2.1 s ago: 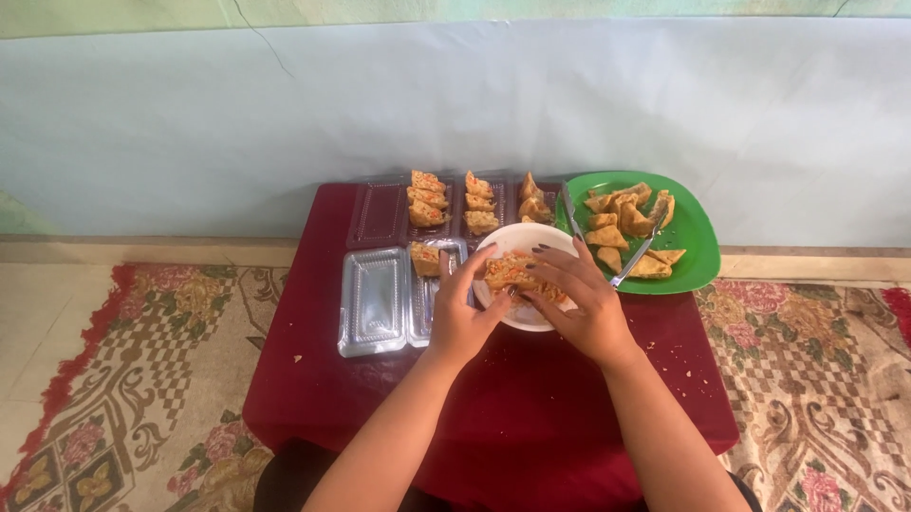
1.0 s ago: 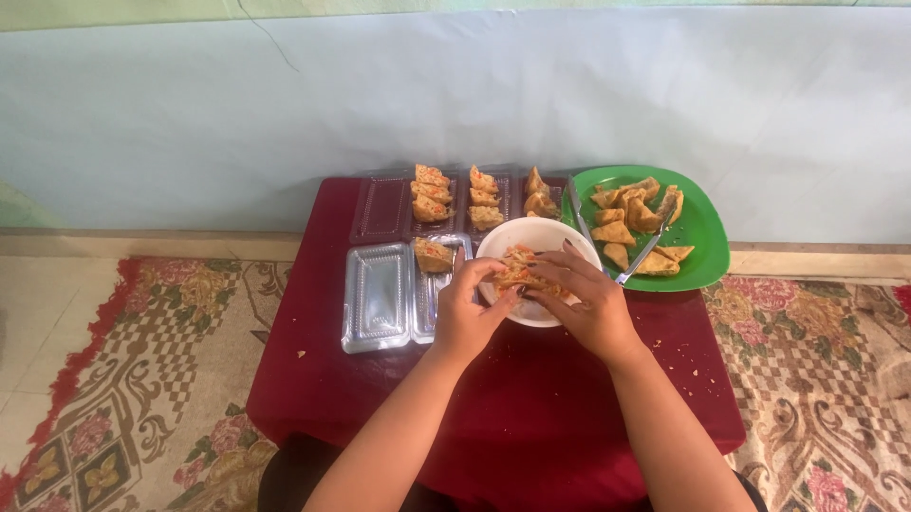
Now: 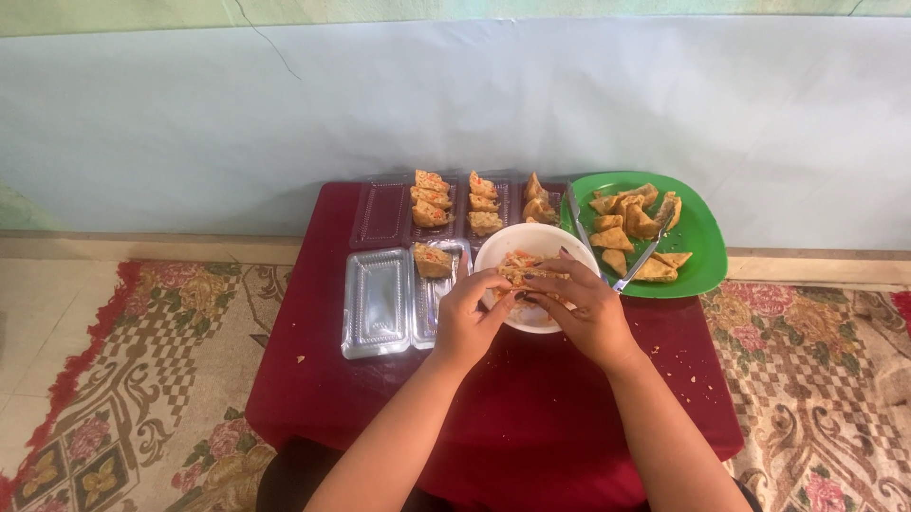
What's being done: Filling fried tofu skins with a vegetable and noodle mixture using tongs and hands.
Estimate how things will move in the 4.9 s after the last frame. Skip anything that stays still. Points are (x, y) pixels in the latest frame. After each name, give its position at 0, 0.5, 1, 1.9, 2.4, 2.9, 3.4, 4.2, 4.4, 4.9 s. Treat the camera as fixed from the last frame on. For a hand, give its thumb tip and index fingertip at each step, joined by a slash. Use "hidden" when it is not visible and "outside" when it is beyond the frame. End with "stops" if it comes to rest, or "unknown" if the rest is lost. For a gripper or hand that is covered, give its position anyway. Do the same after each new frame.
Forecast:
left hand: (522, 289)/(511, 285) (519, 293)/(501, 274) (514, 292)/(487, 238) (516, 292)/(498, 239) (512, 287)/(497, 238) (515, 287)/(505, 243) (513, 288)/(506, 260) (512, 288)/(503, 253) (510, 291)/(504, 275) (514, 285)/(507, 280)

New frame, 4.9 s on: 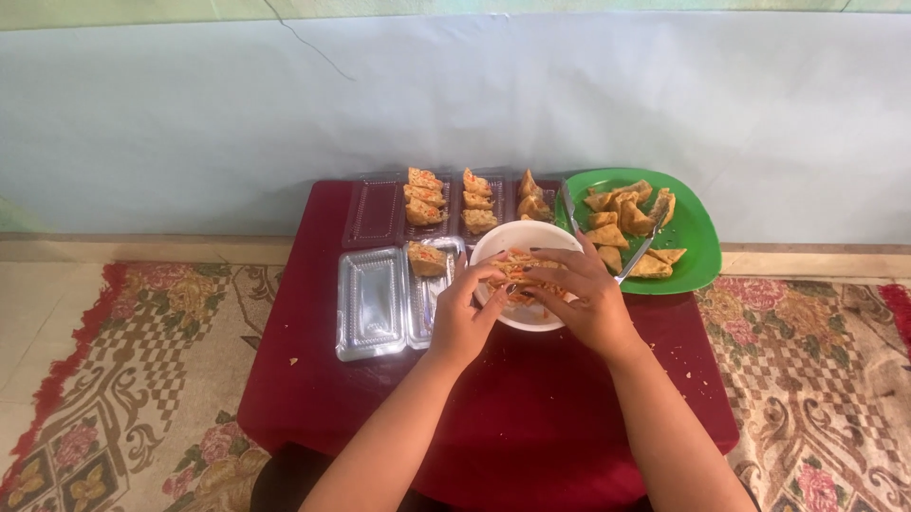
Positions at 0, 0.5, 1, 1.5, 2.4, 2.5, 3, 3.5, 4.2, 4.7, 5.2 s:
left hand: (510, 285)/(503, 280) (510, 286)/(507, 280) (510, 285)/(497, 267) (509, 289)/(505, 254) (506, 290)/(487, 239) (503, 290)/(488, 241) (506, 284)/(493, 240) (511, 287)/(499, 245) stops
right hand: (530, 289)/(527, 275) (529, 290)/(529, 280) (528, 288)/(530, 275) (530, 288)/(527, 277) (531, 286)/(538, 260) (528, 290)/(535, 258) (529, 289)/(542, 255) (523, 292)/(527, 270) (524, 290)/(520, 276) (515, 302)/(512, 277) (528, 295)/(524, 272)

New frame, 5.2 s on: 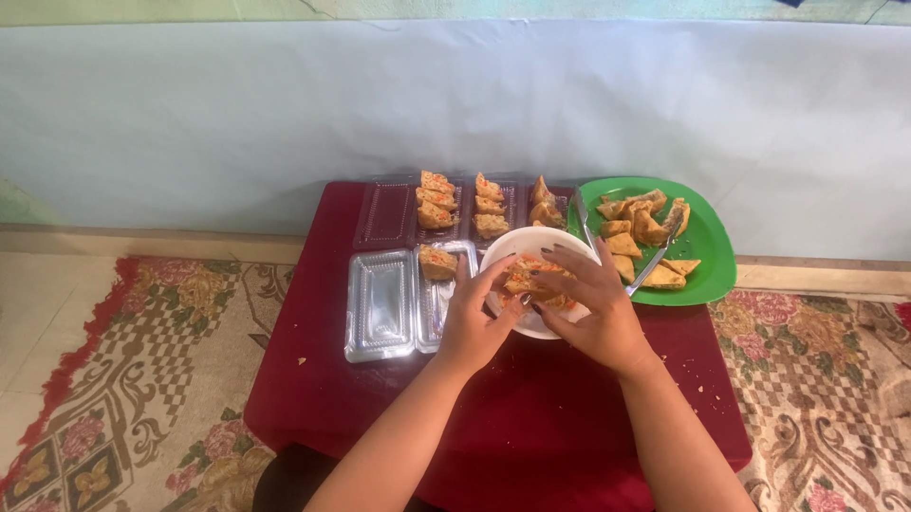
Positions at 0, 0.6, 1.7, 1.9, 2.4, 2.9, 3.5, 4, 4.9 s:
right hand: (540, 305)/(537, 281) (541, 304)/(534, 279) (540, 304)/(526, 286) (542, 304)/(525, 287) (543, 302)/(529, 289) (544, 305)/(530, 292) (567, 254)/(554, 232) (553, 287)/(545, 278) (552, 307)/(547, 284)

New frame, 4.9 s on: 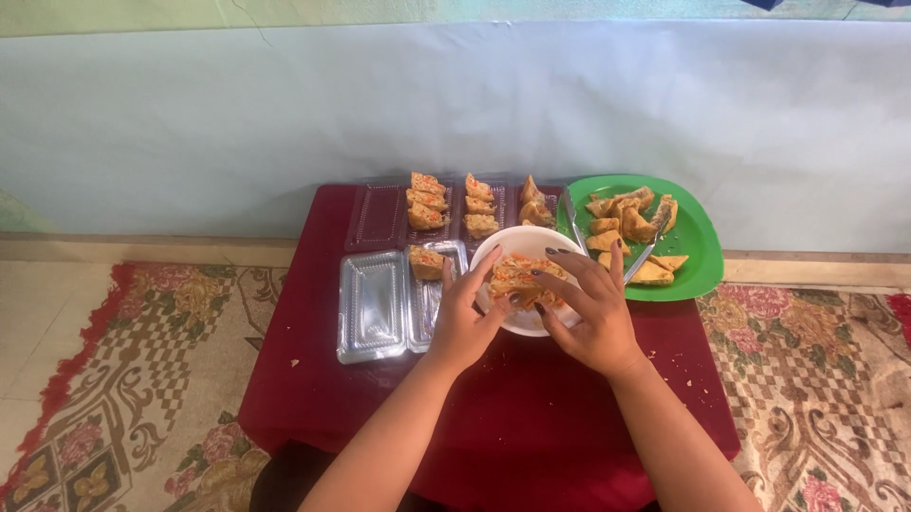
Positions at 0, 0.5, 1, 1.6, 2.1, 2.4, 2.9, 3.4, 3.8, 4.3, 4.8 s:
right hand: (541, 301)/(536, 278) (535, 301)/(532, 287) (536, 298)/(537, 280) (535, 300)/(534, 288) (540, 295)/(538, 276) (524, 302)/(517, 268) (518, 294)/(504, 274) (516, 310)/(499, 273) (520, 296)/(512, 275) (518, 292)/(516, 273) (516, 294)/(515, 282)

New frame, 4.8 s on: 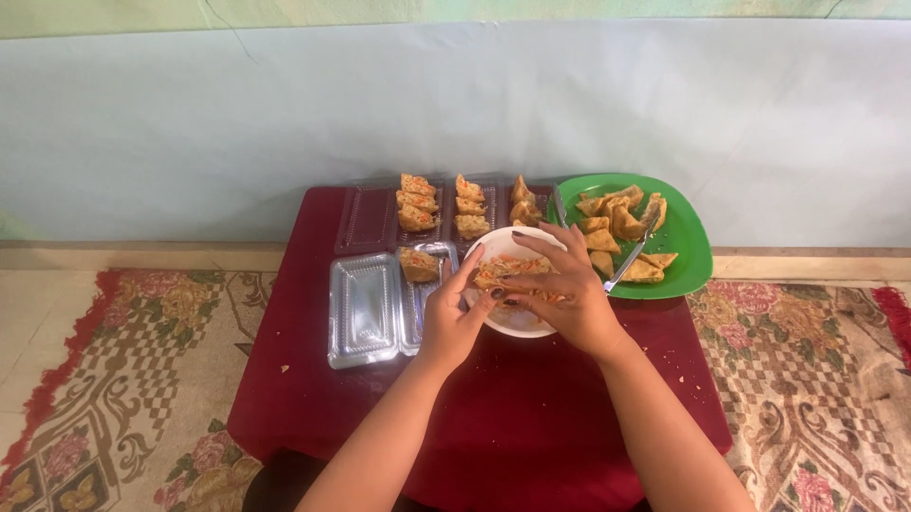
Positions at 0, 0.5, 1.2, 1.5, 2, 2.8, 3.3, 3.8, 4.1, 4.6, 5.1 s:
stuffed fried tofu piece: (501, 277) (495, 275) (498, 276) (497, 278) (496, 275) (416, 290) stops
left hand: (500, 290)/(483, 243) (493, 286)/(476, 244) (500, 290)/(484, 249) (501, 289)/(485, 248) (500, 288)/(482, 244) (410, 315)/(408, 272) (415, 309)/(408, 270) (418, 294)/(391, 242) (569, 275)/(565, 220) (495, 215)/(480, 169) (508, 242)/(510, 210)
right hand: (508, 296)/(506, 285) (520, 291)/(515, 271) (517, 296)/(506, 284) (515, 295)/(509, 274) (523, 299)/(514, 282) (441, 306)/(439, 299) (453, 294)/(445, 292) (456, 270)/(451, 248) (545, 246)/(515, 222) (529, 241)/(543, 207) (517, 266)/(507, 213)

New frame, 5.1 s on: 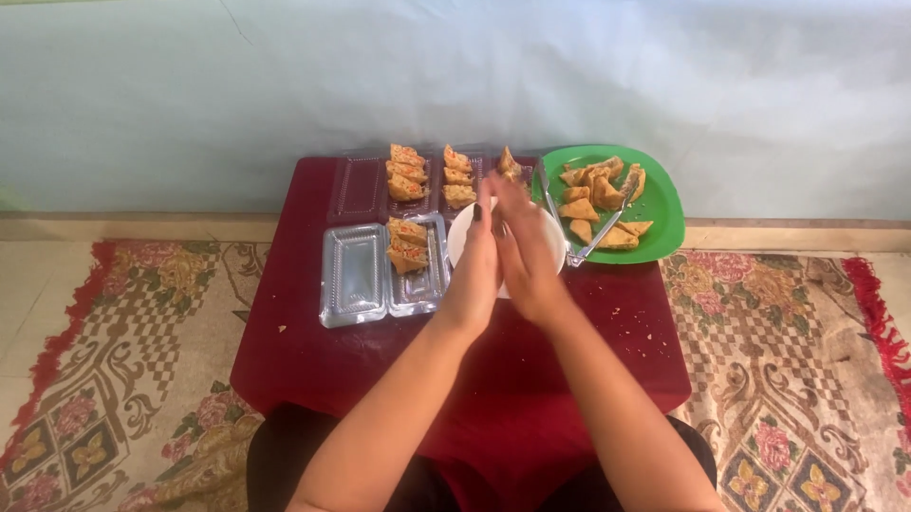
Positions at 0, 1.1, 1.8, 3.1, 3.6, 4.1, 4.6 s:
metal tongs: (584, 233) (586, 201) (591, 178) (555, 223) (527, 246) (552, 252) (543, 242)
left hand: (487, 202)/(492, 176) (466, 266)/(455, 226) (465, 275)/(460, 234) (463, 274)/(463, 247) stops
right hand: (498, 229)/(488, 179) (630, 220)/(616, 203) (582, 175)/(638, 155) (550, 219)/(561, 219) (508, 264)/(516, 251) (541, 263)/(549, 256) (522, 255)/(531, 246)

